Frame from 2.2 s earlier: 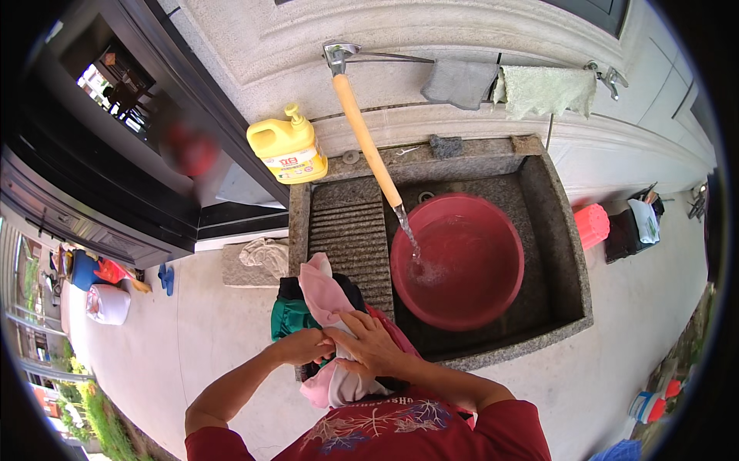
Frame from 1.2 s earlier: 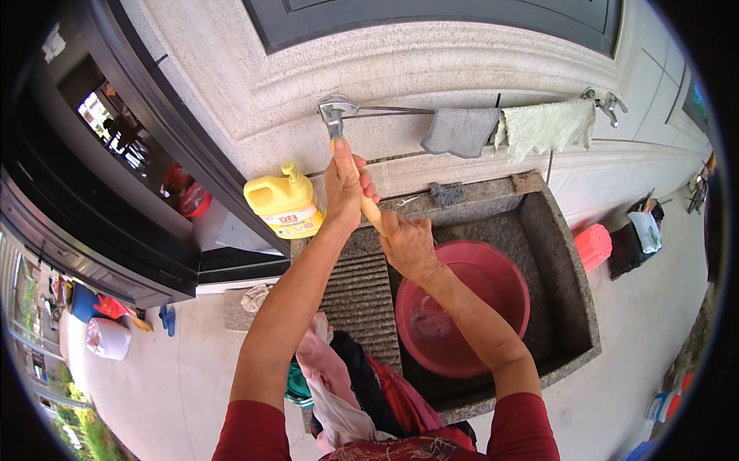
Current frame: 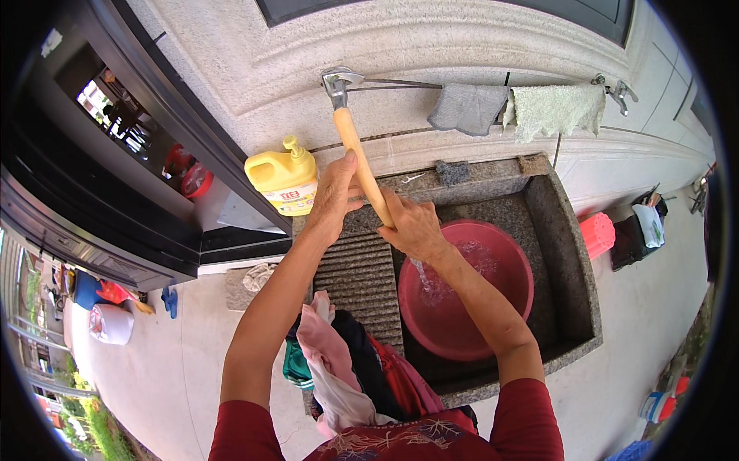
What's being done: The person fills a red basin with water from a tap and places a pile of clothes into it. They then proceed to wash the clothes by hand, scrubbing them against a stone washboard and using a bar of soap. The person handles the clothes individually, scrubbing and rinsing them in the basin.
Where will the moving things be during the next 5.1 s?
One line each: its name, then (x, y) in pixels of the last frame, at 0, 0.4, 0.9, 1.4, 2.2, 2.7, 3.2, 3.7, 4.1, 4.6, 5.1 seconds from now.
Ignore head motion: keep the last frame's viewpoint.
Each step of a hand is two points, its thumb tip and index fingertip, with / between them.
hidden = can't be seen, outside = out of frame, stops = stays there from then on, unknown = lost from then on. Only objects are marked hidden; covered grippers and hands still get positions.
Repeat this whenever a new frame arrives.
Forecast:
yellow rubber tap hose: (363, 168) (366, 170) (369, 184) stops
pink and white sweatshirt: (333, 369) (333, 369) (332, 368) (315, 441) (573, 269) (517, 302) (459, 339) stops
dark navy garment: (363, 357) (363, 357) (363, 357) (363, 357) (363, 357) (342, 381) (341, 375) (305, 428) (329, 439) (378, 413) (427, 317)
green garment with white stripes: (296, 362) (296, 362) (296, 362) (296, 362) (309, 363) (309, 366) (305, 367) (329, 373) (356, 378) (402, 384) (477, 302)
red and magenta clothes bunch: (404, 378) (404, 378) (404, 378) (404, 378) (404, 378) (404, 378) (407, 393) (350, 395) (406, 393) (594, 279) (656, 185)
dark multicolour patterned garment: hidden hidden hidden hidden hidden hidden hidden (353, 368) (364, 387) (523, 360) (598, 267)
left hand: (348, 153)/(356, 166) (320, 231)/(327, 229) (324, 389)/(329, 381) (311, 393)/(309, 378) (371, 383)/(341, 368) (361, 367)/(334, 364) (347, 374)/(330, 365) (338, 410)/(329, 385) (350, 422)/(352, 393) (377, 410)/(387, 372) (466, 343)/(445, 307)
right hand: (383, 228)/(385, 190) (392, 236)/(394, 197) (351, 408)/(350, 366) (374, 441)/(351, 428) (689, 228)/(684, 199) (561, 252)/(553, 240) (380, 360)/(387, 338) (356, 425)/(351, 390) (404, 402)/(413, 361) (589, 310)/(610, 253) (665, 224)/(666, 190)

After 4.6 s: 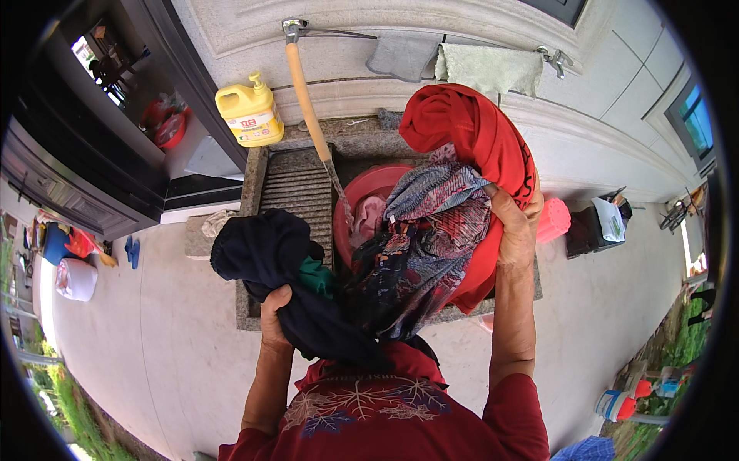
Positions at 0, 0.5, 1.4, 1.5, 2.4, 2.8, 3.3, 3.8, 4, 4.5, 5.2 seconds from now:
dark navy garment: (277, 267) (320, 202) (404, 198) (410, 198) stops
green garment with white stripes: (315, 275) (386, 206) (418, 262) (418, 262) hidden hidden hidden hidden hidden hidden hidden
red and magenta clothes bunch: (479, 156) (554, 99) (491, 161) (470, 171) hidden hidden (395, 221) stops
dark multicolour patterned garment: (421, 242) (497, 164) (387, 234) (362, 240) (392, 254) (350, 332) (325, 424) (421, 432) (433, 416) (410, 382) (352, 396)
left hand: (287, 291)/(303, 263) (373, 234)/(359, 207) (329, 202)/(348, 190) (310, 213)/(334, 196) (297, 225)/(305, 212) (286, 356)/(283, 310) (266, 411)/(279, 384) (420, 411)/(426, 401) (457, 424)/(456, 402) (417, 413)/(400, 401) (384, 450)/(395, 440)
right hand: (485, 193)/(505, 147) (568, 127)/(572, 105) (524, 134)/(524, 111) (501, 138)/(503, 112) (466, 194)/(440, 170) (419, 292)/(386, 248) (367, 410)/(333, 368) (448, 377)/(449, 363) (414, 418)/(407, 410) (409, 365)/(403, 349) (336, 334)/(331, 313)

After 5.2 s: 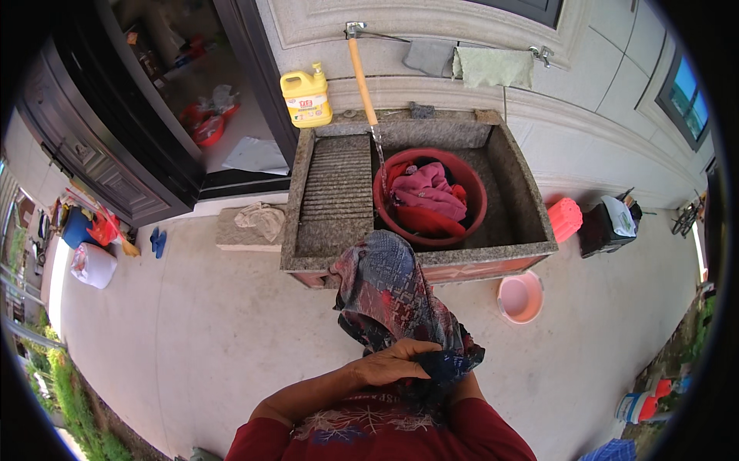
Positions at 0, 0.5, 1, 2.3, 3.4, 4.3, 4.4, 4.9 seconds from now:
red and magenta clothes bunch: (427, 198) (427, 198) (427, 198) (427, 198) (427, 198) (417, 195) (414, 203) (412, 191)
dark multicolour patterned garment: (398, 305) (403, 309) (381, 310) (318, 290) (442, 194) (440, 225) (442, 229) (444, 219)
left hand: (431, 365)/(441, 355) (413, 345)/(419, 333) (333, 277)/(339, 272) (257, 286)/(263, 247) (443, 226)/(414, 193) (432, 247)/(421, 237) (433, 247)/(421, 237) (441, 240)/(425, 220)
right hand: (384, 247)/(379, 233) (385, 257)/(379, 242) (383, 324)/(380, 302) (394, 292)/(380, 285) (448, 199)/(450, 171) (429, 211)/(425, 197) (429, 213)/(425, 202) (428, 208)/(424, 195)

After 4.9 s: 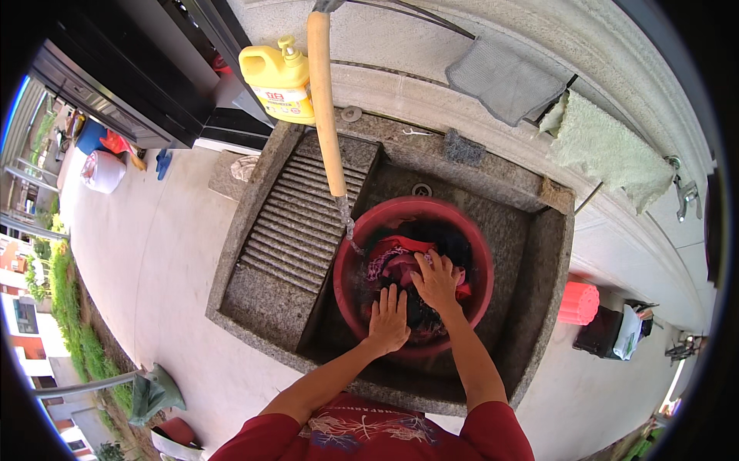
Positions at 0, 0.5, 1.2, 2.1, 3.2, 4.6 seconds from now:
red and magenta clothes bunch: (398, 259) (413, 262) stops
dark multicolour patterned garment: (418, 313) (403, 310) stops
left hand: (407, 327)/(401, 295) (390, 329)/(391, 302) (364, 354)/(354, 326) (245, 381)/(235, 363) (260, 405)/(257, 390) (280, 379)/(279, 364)
right hand: (414, 279)/(418, 259) (406, 313)/(408, 291) (406, 331)/(406, 313) (281, 342)/(282, 329) (292, 309)/(303, 300) (239, 294)/(236, 282)

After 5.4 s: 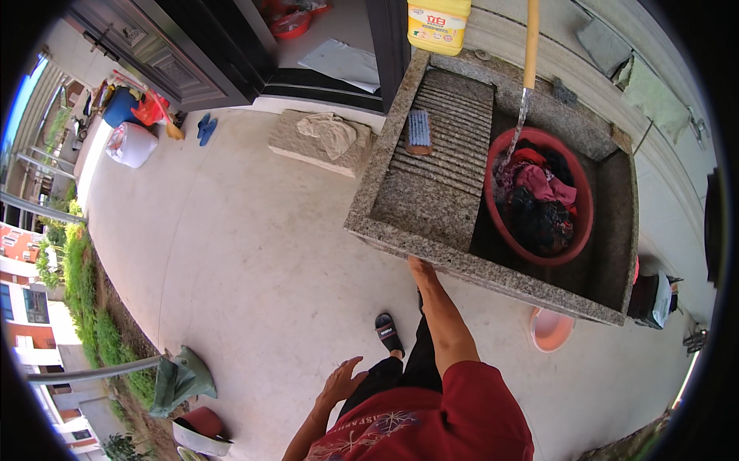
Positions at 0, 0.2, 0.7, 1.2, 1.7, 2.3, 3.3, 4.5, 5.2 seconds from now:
red and magenta clothes bunch: (536, 177) (536, 177) (536, 177) (536, 177) (536, 177) (536, 177) (536, 177) (539, 204) (506, 176)
pale pink plastic jar: hidden hidden (398, 312) (430, 281) (476, 175) (450, 170) (454, 95) stops
left hand: (367, 373)/(360, 357) (365, 375)/(358, 359) (361, 338)/(362, 312) (401, 315)/(417, 255) (458, 193)/(448, 156) (437, 176)/(436, 164) (424, 159)/(432, 135) (511, 252)/(518, 218) (495, 244)/(492, 215)
right hand: (404, 248)/(410, 238) (403, 251)/(410, 242) (400, 345)/(394, 337) (493, 355)/(515, 302) (542, 160)/(508, 124) (465, 203)/(467, 179) (443, 113)/(450, 97) (520, 238)/(518, 222) (508, 191)/(512, 169)

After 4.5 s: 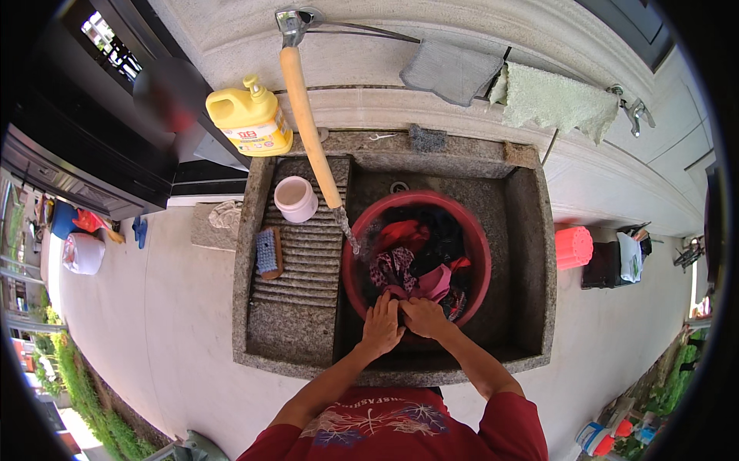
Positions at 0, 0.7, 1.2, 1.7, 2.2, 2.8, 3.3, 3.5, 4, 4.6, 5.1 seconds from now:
dark navy garment: (439, 233) (439, 233) (439, 233) (439, 233) (439, 233) (439, 233) (420, 247) (420, 243) (430, 232) (427, 263) (418, 257)
red and magenta clothes bunch: (418, 274) (384, 247) (428, 276) (425, 275) (431, 272) (457, 269) stops
left hand: (399, 326)/(397, 295) (390, 314)/(382, 285) (404, 302)/(392, 258) (397, 308)/(393, 279) (397, 288)/(388, 268) (401, 311)/(385, 289) (395, 313)/(395, 273) (390, 302)/(385, 274) (403, 301)/(388, 273) (396, 328)/(404, 285) (402, 313)/(390, 264)
right hand: (405, 313)/(400, 298) (392, 257)/(393, 232) (410, 295)/(412, 277) (404, 290)/(410, 282) (401, 254)/(406, 255) (425, 251)/(432, 228) (410, 297)/(414, 280) (400, 284)/(404, 270) (406, 245)/(410, 242) (404, 321)/(409, 306) (405, 260)/(414, 254)

